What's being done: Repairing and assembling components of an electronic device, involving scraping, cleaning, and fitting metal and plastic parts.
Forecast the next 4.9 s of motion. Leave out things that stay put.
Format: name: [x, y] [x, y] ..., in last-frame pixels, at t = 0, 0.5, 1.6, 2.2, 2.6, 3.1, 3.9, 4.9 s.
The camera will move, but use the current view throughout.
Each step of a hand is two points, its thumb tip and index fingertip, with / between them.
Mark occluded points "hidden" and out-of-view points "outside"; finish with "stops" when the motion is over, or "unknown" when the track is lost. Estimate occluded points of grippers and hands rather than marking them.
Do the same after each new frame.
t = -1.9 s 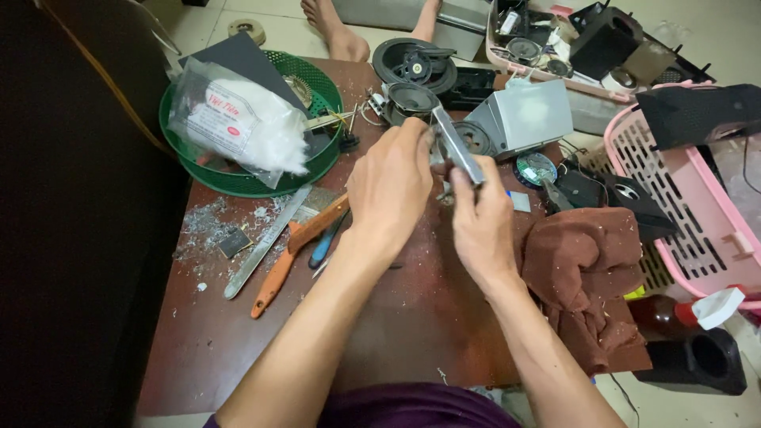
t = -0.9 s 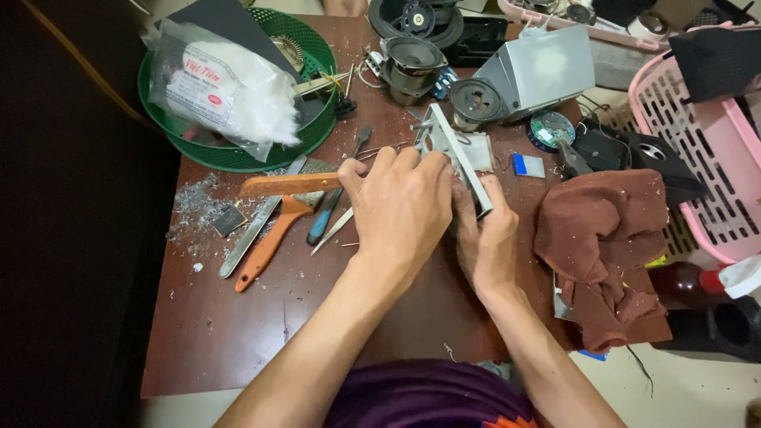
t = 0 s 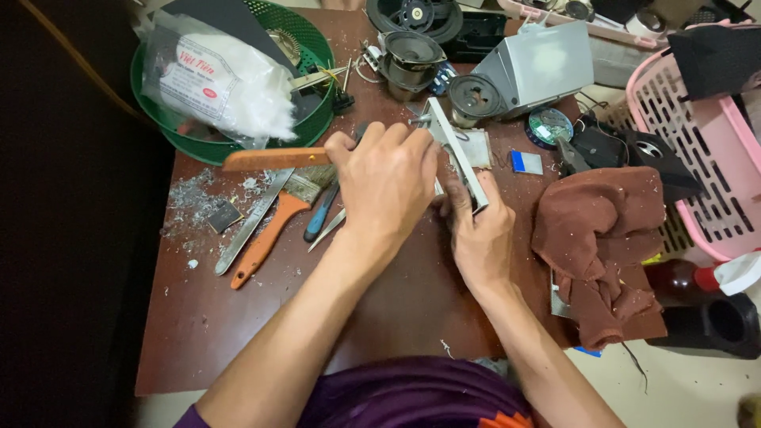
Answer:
wooden-handled knife: [326, 156] [331, 127] [324, 134] [317, 139] [322, 118] [324, 121] [321, 124] [316, 132]
right hand: [450, 181]/[453, 184] [445, 189]/[454, 195] [443, 187]/[451, 194] [440, 190]/[454, 197] stops

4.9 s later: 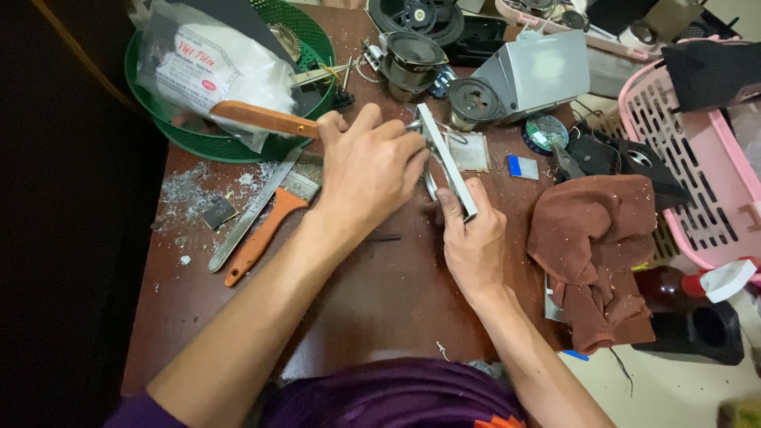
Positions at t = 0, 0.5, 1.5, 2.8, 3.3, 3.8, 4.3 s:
wooden-handled knife: [315, 130] [317, 125] [318, 130] [310, 170] [346, 231] [330, 207] [321, 139]
left hand: [424, 152]/[414, 151] [427, 155]/[419, 154] [427, 154]/[416, 156] [415, 145]/[404, 153] [433, 176]/[422, 170] [414, 156]/[410, 160] [415, 164]/[423, 146]
right hand: [441, 192]/[453, 203] [440, 189]/[452, 200] [438, 191]/[452, 199] [449, 188]/[447, 196] [449, 188]/[454, 188] [440, 191]/[449, 199] [444, 191]/[448, 203]

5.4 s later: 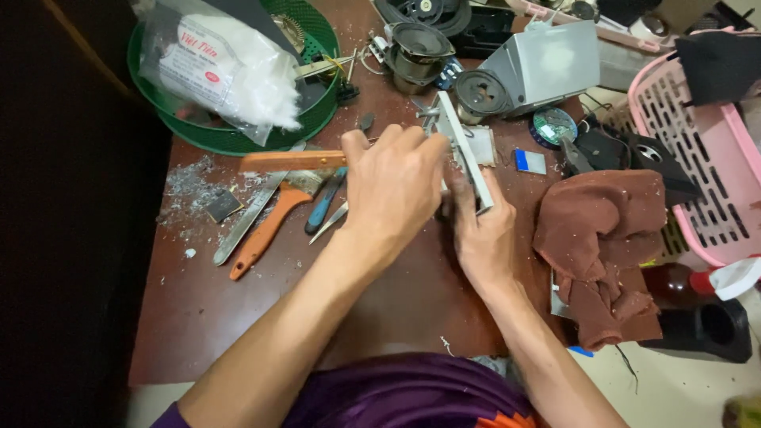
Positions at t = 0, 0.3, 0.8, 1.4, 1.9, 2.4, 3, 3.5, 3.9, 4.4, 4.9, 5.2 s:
gray plastic speaker faceplate: [460, 151] [472, 167] [453, 180] [451, 181] [454, 184] [466, 161] [473, 156] [485, 159] [483, 155] [460, 148] [453, 146] [450, 147]
wooden-handled knife: [340, 159] [321, 184] [337, 203] [342, 222] [341, 192] [296, 226] [310, 241] stops
blue toothbrush: [332, 188] [332, 188] [332, 188] [332, 188] [332, 188] [332, 188] [351, 164] [361, 153] [374, 129] [427, 200] [411, 207] [376, 188]
left hand: [434, 153]/[433, 159] [413, 153]/[404, 152] [423, 160]/[413, 166] [422, 159]/[409, 163] [418, 162]/[418, 160] [365, 156]/[358, 142] [368, 122]/[352, 154] [344, 180]/[331, 167] [349, 143]/[337, 134] [400, 246]/[417, 204] [384, 258]/[399, 201] [361, 241]/[378, 189]
right hand: [459, 178]/[455, 188] [512, 169]/[494, 172] [487, 175]/[468, 180] [479, 177]/[465, 179] [485, 173]/[466, 183] [516, 162]/[489, 164] [536, 163]/[498, 160] [557, 174]/[502, 162] [556, 167]/[504, 156] [508, 173]/[486, 158] [488, 177]/[469, 162] [487, 178]/[471, 161]

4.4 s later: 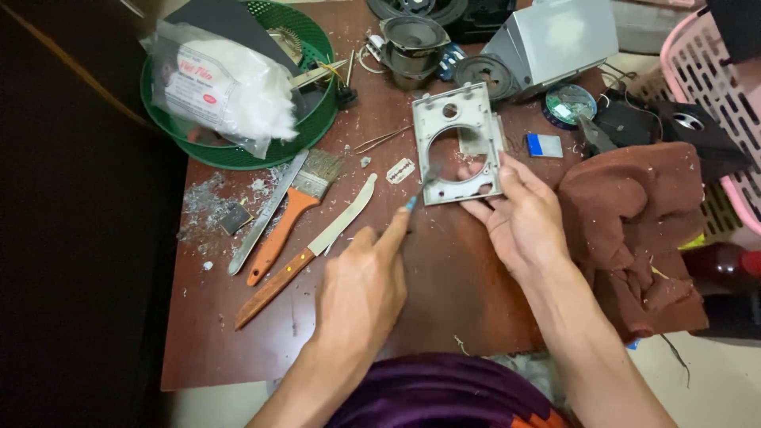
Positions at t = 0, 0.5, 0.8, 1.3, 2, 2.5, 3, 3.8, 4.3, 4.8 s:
gray plastic speaker faceplate: [458, 144] [449, 143] [446, 145] [438, 155] [429, 158] [435, 156] [448, 162] [449, 151] stops
blue toothbrush: [408, 207] [400, 214] [362, 199] [393, 233] [438, 181] [428, 186] [434, 184] [425, 216] [437, 212] [411, 195]
left hand: [397, 252]/[412, 209] [386, 265]/[395, 207] [361, 250]/[373, 197] [390, 279]/[390, 236] [414, 212]/[432, 186] [387, 213]/[401, 183] [402, 218]/[425, 186] [406, 240]/[418, 227] [414, 233]/[432, 214] [399, 214]/[407, 205]
right hand: [510, 165]/[487, 151] [488, 172]/[468, 158] [488, 173]/[471, 157] [447, 176]/[453, 180] [443, 179]/[451, 181] [447, 178]/[451, 183] [486, 143]/[469, 137] [469, 161]/[470, 137] [470, 150]/[473, 121] [479, 154]/[481, 132]

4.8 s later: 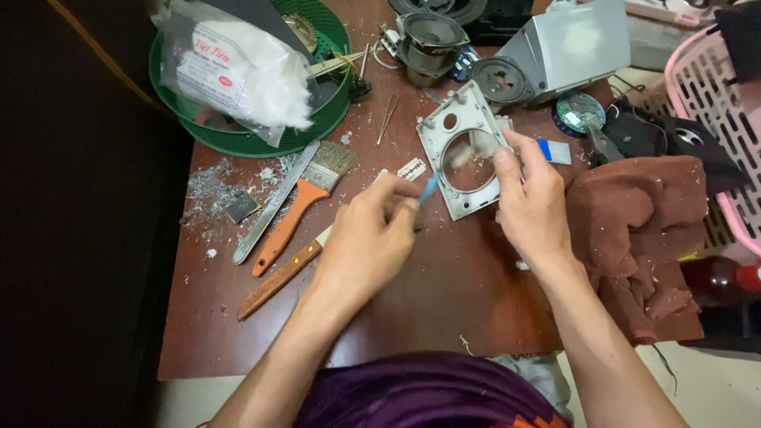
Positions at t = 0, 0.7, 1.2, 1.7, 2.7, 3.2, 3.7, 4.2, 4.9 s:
gray plastic speaker faceplate: [465, 150] [453, 152] [432, 128] [432, 128] [432, 128] [432, 128] [432, 128] [436, 148] [459, 161]
blue toothbrush: [429, 189] [399, 199] [399, 199] [393, 191] [348, 152] [355, 170] [359, 153] stops
small dark sandpaper piece: [241, 207] [244, 197] [341, 178] [434, 160] [397, 141] [403, 134] [402, 174] hidden hidden
left hand: [416, 208]/[423, 198] [233, 191]/[224, 192] [379, 202]/[375, 191] [378, 212]/[374, 205] [342, 194]/[347, 158] [360, 215]/[367, 177] [385, 198]/[397, 166] [393, 179]/[396, 168] [425, 184]/[426, 172]
right hand: [500, 152]/[501, 131] [486, 160]/[497, 147] [425, 186]/[419, 202] [450, 158]/[441, 150] [416, 137]/[408, 136] [417, 138]/[438, 126] [408, 176]/[412, 166] [457, 189]/[489, 177] [513, 160]/[513, 145]

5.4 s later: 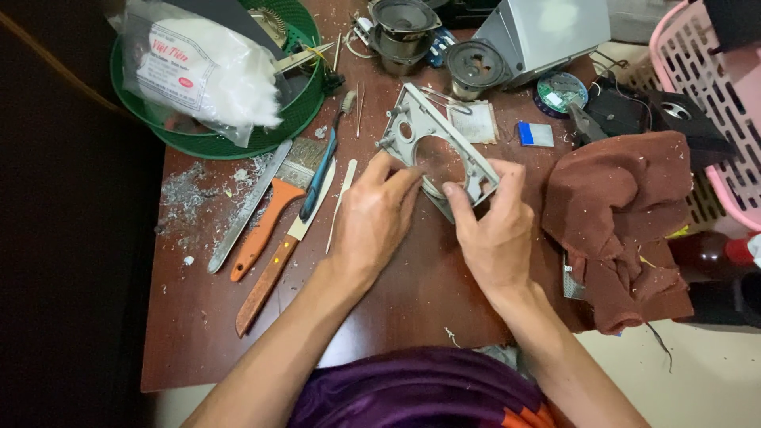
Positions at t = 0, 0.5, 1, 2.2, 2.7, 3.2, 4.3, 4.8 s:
gray plastic speaker faceplate: [438, 152] [440, 150] [441, 147] [437, 141] [436, 142] [433, 136] [418, 134] [421, 132]
small dark sandpaper piece: hidden hidden hidden [440, 188] [441, 191] [446, 164] [435, 160] [434, 149]
left hand: [416, 179]/[417, 169] [412, 198]/[427, 182] [412, 202]/[424, 184] [439, 191]/[440, 186] [434, 190]/[443, 182] [449, 169]/[454, 168] [431, 161]/[433, 159] [436, 150]/[439, 150]
right hand: [451, 184]/[484, 173] [452, 178]/[484, 172] [454, 176]/[482, 174] [455, 198]/[473, 175] [457, 196]/[473, 176] [450, 187]/[458, 182] [445, 198]/[455, 188] [438, 193]/[447, 180]

